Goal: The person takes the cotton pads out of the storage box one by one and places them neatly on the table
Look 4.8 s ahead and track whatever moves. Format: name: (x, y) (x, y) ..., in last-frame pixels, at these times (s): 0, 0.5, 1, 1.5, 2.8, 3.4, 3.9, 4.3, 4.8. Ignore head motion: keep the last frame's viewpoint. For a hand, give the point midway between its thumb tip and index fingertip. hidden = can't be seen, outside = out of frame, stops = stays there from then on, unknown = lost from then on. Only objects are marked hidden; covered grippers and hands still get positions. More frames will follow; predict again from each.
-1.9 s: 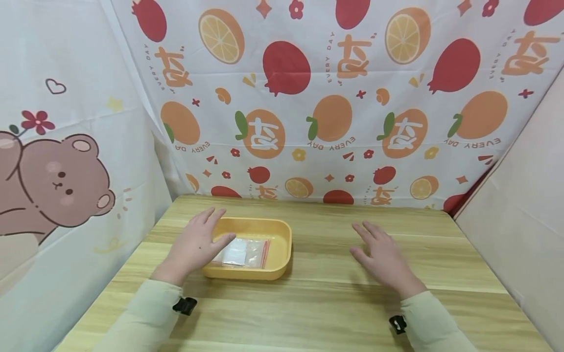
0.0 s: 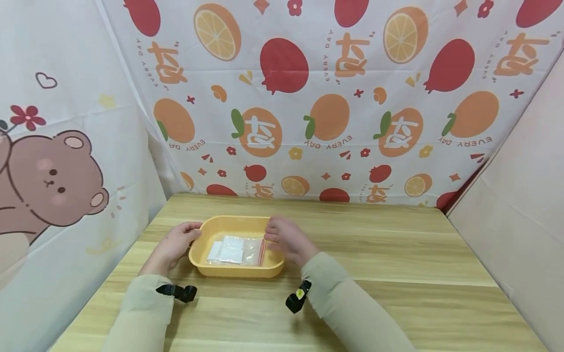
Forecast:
right hand: (253, 222) (246, 229) (243, 230) (243, 229) (240, 227) (236, 232) (226, 251) (221, 259) (226, 238)

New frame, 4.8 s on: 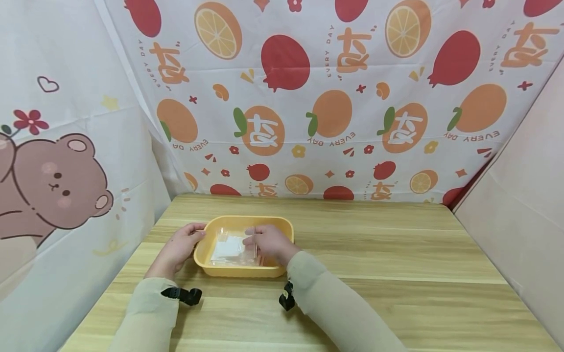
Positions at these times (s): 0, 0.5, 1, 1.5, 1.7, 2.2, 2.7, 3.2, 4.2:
clear zip bag with white cotton pad: (238, 244) (257, 236) (277, 215) (302, 249) (309, 262) (316, 272) (310, 260) (309, 257) (311, 251)
right hand: (230, 238) (242, 223) (270, 208) (289, 236) (293, 253) (298, 252) (289, 243) (287, 238) (284, 224)

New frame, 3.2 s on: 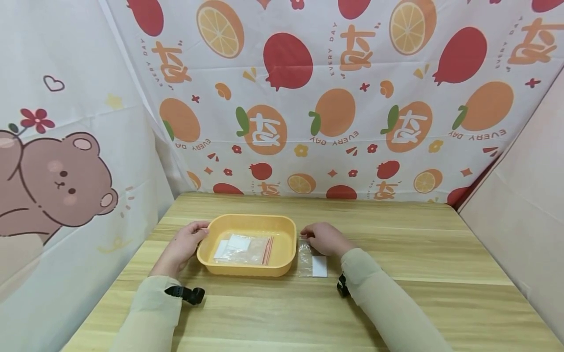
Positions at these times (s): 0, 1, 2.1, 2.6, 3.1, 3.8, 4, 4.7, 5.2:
clear zip bag with white cotton pad: (248, 249) (248, 249) (248, 249) (248, 249) (243, 249) (238, 249) stops
right hand: (290, 238) (287, 223) (252, 225) (248, 229) (247, 227) (232, 241) (229, 244) (225, 250) (228, 249)

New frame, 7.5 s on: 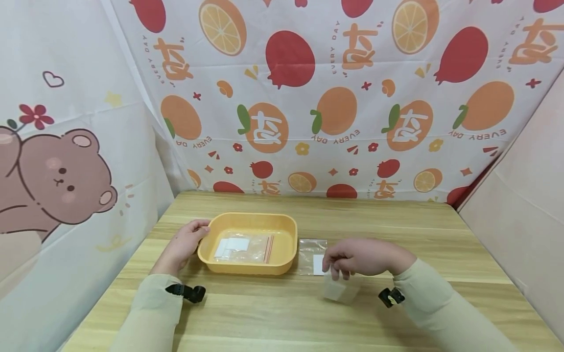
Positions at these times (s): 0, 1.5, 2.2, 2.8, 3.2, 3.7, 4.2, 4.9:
clear zip bag with white cotton pad: (337, 278) (340, 259) (339, 257) (343, 259) stops
right hand: (316, 270) (318, 243) (316, 238) (314, 230) (299, 227) (276, 226) (252, 231) (251, 228)

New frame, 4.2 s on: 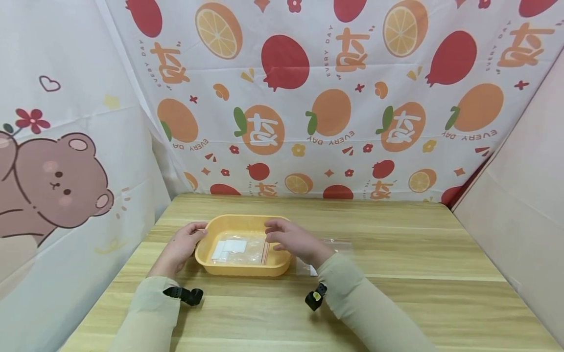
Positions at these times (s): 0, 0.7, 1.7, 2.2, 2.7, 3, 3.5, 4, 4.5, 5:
clear zip bag with white cotton pad: (244, 250) (244, 250) (240, 251) (233, 250) (230, 249) (230, 250) (232, 246) (241, 240) (257, 229) (281, 237)
right hand: (248, 231) (248, 228) (245, 228) (240, 230) (229, 241) (222, 246) (224, 248) (231, 232) (249, 221) (271, 227)

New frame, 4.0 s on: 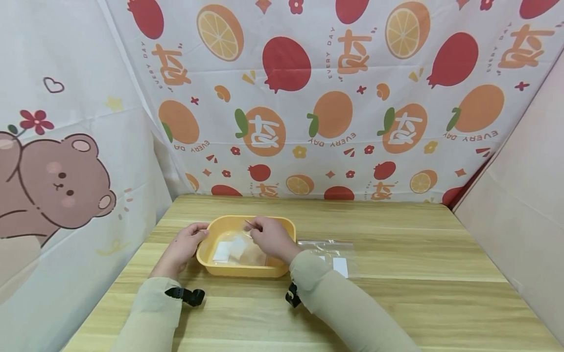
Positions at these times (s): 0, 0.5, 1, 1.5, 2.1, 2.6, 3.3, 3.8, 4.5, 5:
clear zip bag with white cotton pad: (242, 242) (259, 231) (284, 239) (339, 265) (372, 271) (368, 258) stops
right hand: (233, 233) (251, 222) (273, 228) (323, 252) (352, 256) (353, 250) (349, 247) (346, 239) (320, 233) (296, 232)

